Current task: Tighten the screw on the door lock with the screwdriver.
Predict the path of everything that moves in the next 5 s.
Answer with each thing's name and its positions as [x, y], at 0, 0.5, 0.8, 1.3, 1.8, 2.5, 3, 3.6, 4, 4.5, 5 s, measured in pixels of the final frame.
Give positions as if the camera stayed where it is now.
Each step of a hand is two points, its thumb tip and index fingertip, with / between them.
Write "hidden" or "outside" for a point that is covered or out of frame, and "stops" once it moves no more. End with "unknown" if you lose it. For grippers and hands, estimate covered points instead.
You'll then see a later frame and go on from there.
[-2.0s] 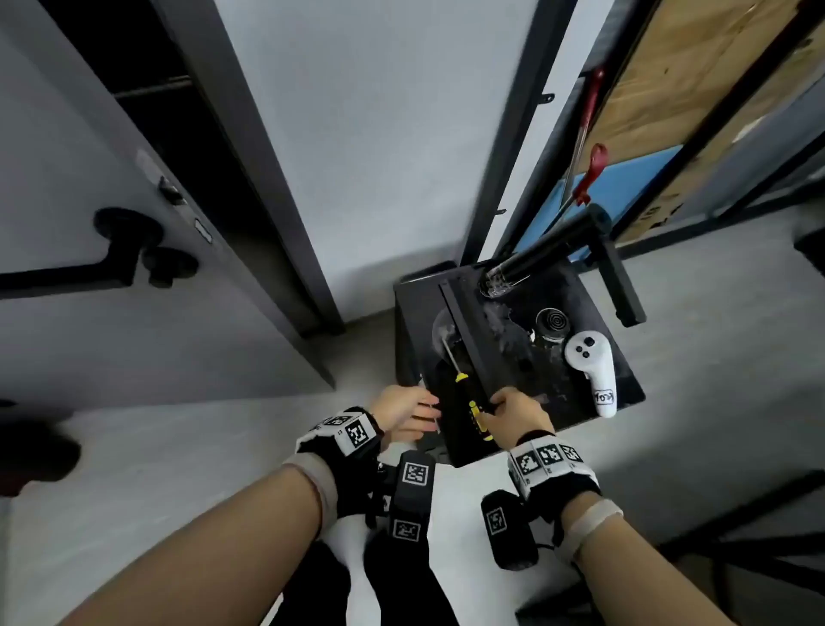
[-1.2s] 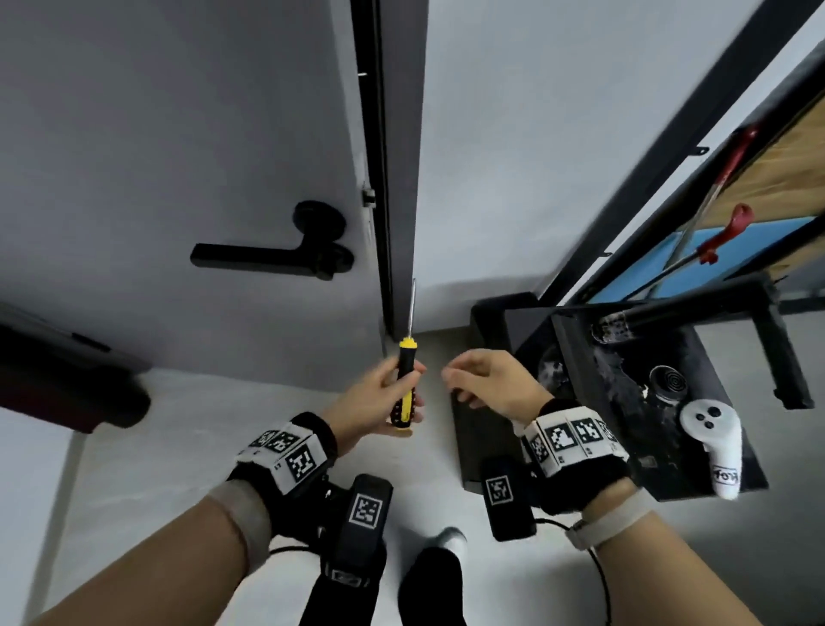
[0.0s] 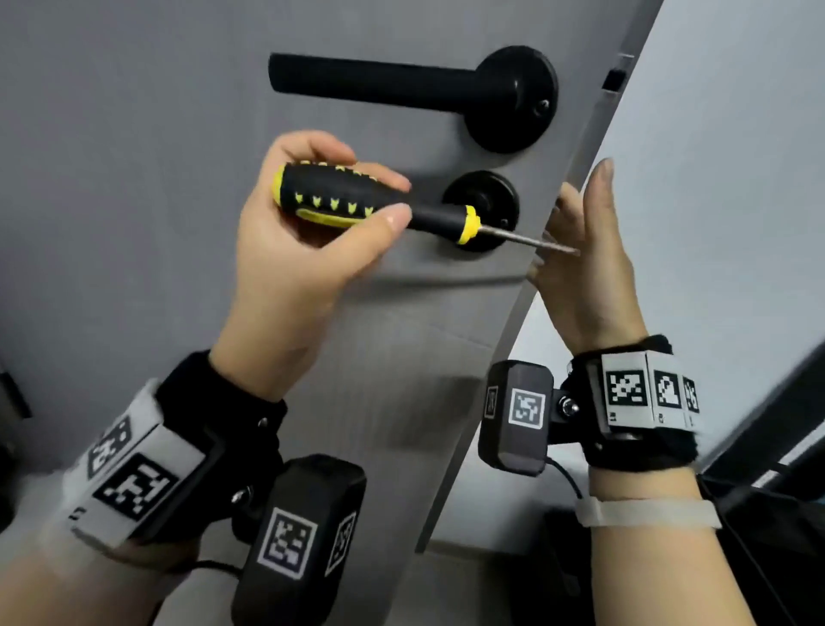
black and yellow screwdriver: [419, 216] [407, 252] [394, 227] [393, 263] [397, 251] [405, 257] [433, 270] [427, 239] [456, 247] [450, 269] [455, 247]
left hand: [399, 211]/[345, 162] [447, 250]/[376, 245] [483, 226]/[322, 165] [474, 277]/[340, 208] [510, 270]/[361, 192] [491, 270]/[361, 203] [480, 291]/[461, 274] [491, 248]/[477, 234] [560, 251]/[515, 264] [489, 309]/[477, 276] [527, 233]/[477, 244]
right hand: [597, 139]/[516, 169] [535, 233]/[525, 190] [533, 247]/[547, 201] [529, 248]/[534, 199] [539, 256]/[535, 197] [541, 257]/[536, 198] [525, 244]/[533, 200] stops

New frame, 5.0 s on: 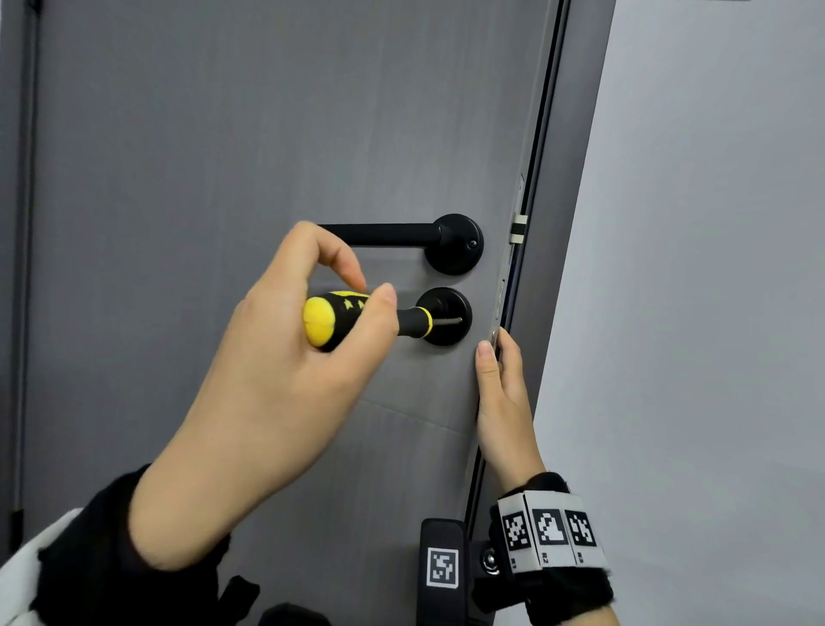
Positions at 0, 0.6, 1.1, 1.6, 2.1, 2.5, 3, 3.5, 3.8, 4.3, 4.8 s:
black and yellow screwdriver: [383, 321] [390, 320] [376, 328] [374, 336] [385, 328] [378, 332] [372, 335] [375, 333] [377, 340] [376, 335] [382, 343]
left hand: [402, 287]/[373, 299] [426, 252]/[387, 288] [440, 292]/[433, 335] [402, 259]/[397, 316] [426, 261]/[414, 317] [418, 279]/[389, 323] [389, 250]/[382, 321] [378, 279]/[370, 303] [408, 328]/[377, 331] [385, 333]/[379, 338] [388, 351]/[386, 322]

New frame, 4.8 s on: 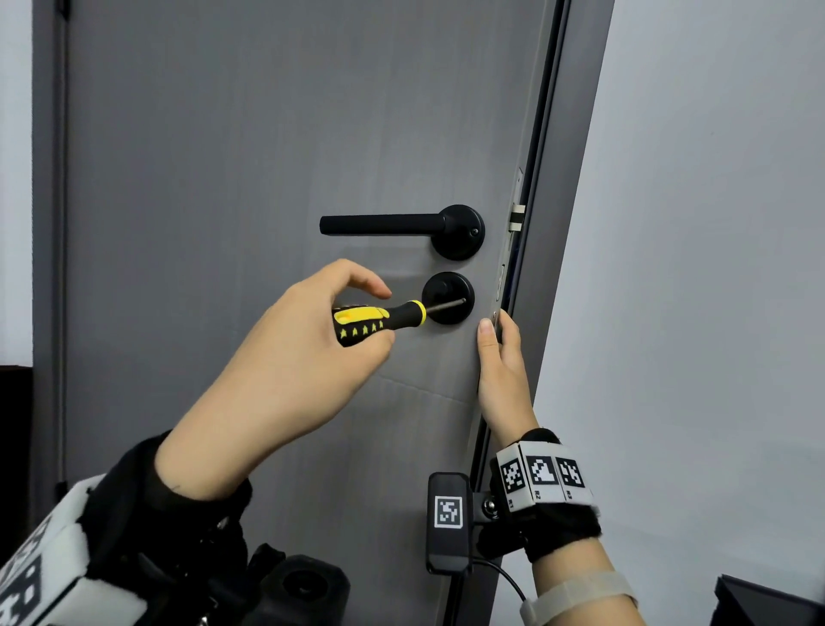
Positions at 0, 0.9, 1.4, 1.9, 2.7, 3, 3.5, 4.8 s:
black and yellow screwdriver: [393, 316] [390, 313] [388, 314] [386, 303] [386, 307] [388, 307] [376, 305] [350, 314]
left hand: [398, 323]/[396, 299] [391, 248]/[391, 309] [396, 256]/[388, 317] [419, 274]/[400, 290] [372, 273]/[373, 279] [396, 243]/[388, 299] [366, 284]/[365, 293] [302, 258]/[311, 316]

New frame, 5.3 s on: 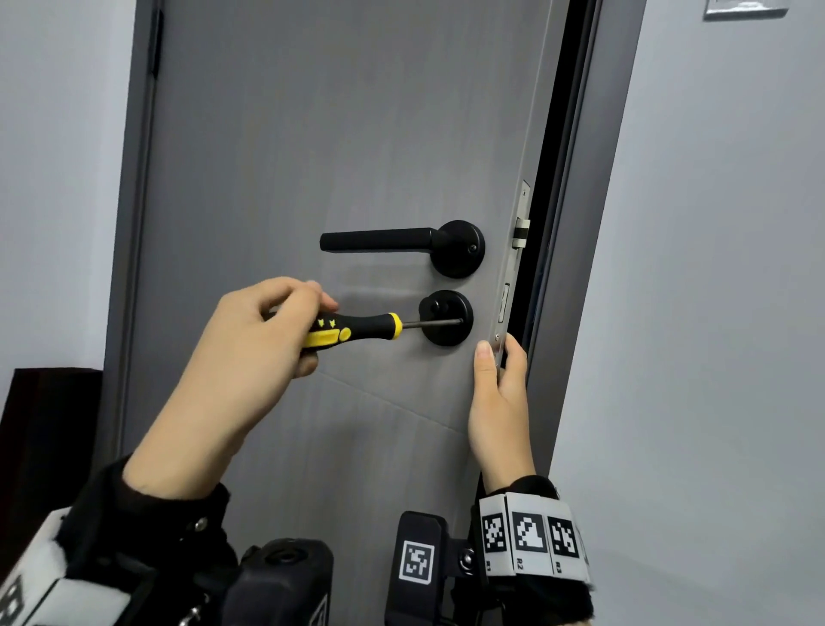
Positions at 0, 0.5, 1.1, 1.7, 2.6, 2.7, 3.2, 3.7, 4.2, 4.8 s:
black and yellow screwdriver: [363, 328] [360, 333] [371, 321] [369, 322] [375, 320] [372, 320] [375, 312] [367, 315] [368, 323] [376, 324]
left hand: [315, 275]/[342, 311] [305, 263]/[328, 341] [330, 262]/[369, 306] [345, 286]/[358, 303] [348, 249]/[378, 304] [329, 256]/[369, 293] [349, 226]/[387, 292] [353, 300]/[363, 305] [343, 286]/[358, 318] [373, 314]/[370, 322]

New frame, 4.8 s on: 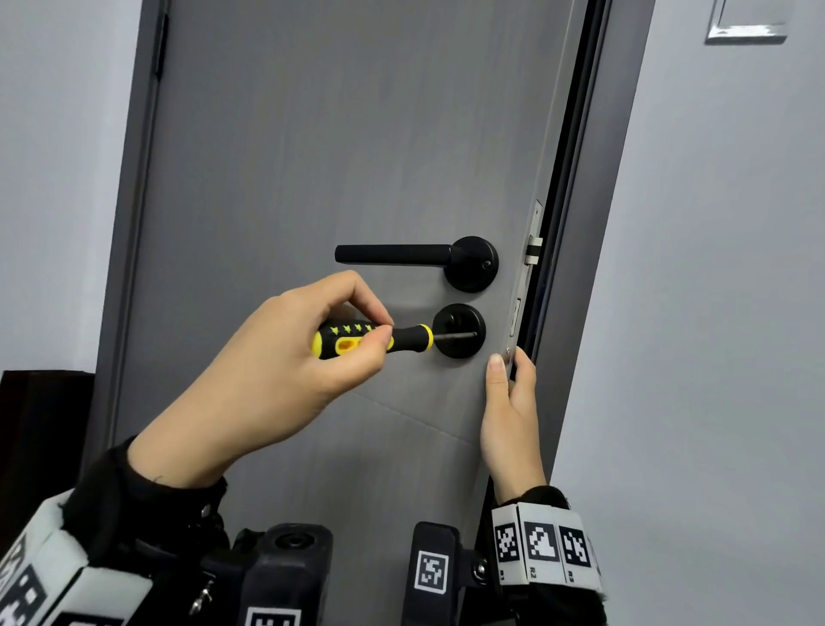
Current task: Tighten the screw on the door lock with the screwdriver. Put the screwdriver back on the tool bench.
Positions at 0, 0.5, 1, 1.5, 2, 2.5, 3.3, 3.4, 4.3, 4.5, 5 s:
black and yellow screwdriver: [393, 339] [394, 335] [395, 337] [385, 338] [389, 339] [371, 340] [400, 383] [405, 382] [531, 392] [685, 428] outside
left hand: [391, 330]/[387, 337] [375, 271]/[384, 311] [394, 308]/[387, 332] [343, 277]/[361, 317] [372, 310]/[386, 338] [332, 311]/[355, 336] [370, 410]/[399, 398] [371, 414]/[402, 409] [526, 412]/[535, 427] [745, 478]/[691, 422] unknown
right hand: [494, 356]/[506, 337] [493, 356]/[505, 339] [495, 355]/[506, 338] [492, 355]/[504, 338] [494, 357]/[506, 338] [494, 356]/[504, 339] [499, 356]/[507, 344] [504, 360]/[505, 350] [562, 379]/[528, 404] [693, 453]/[688, 442] outside

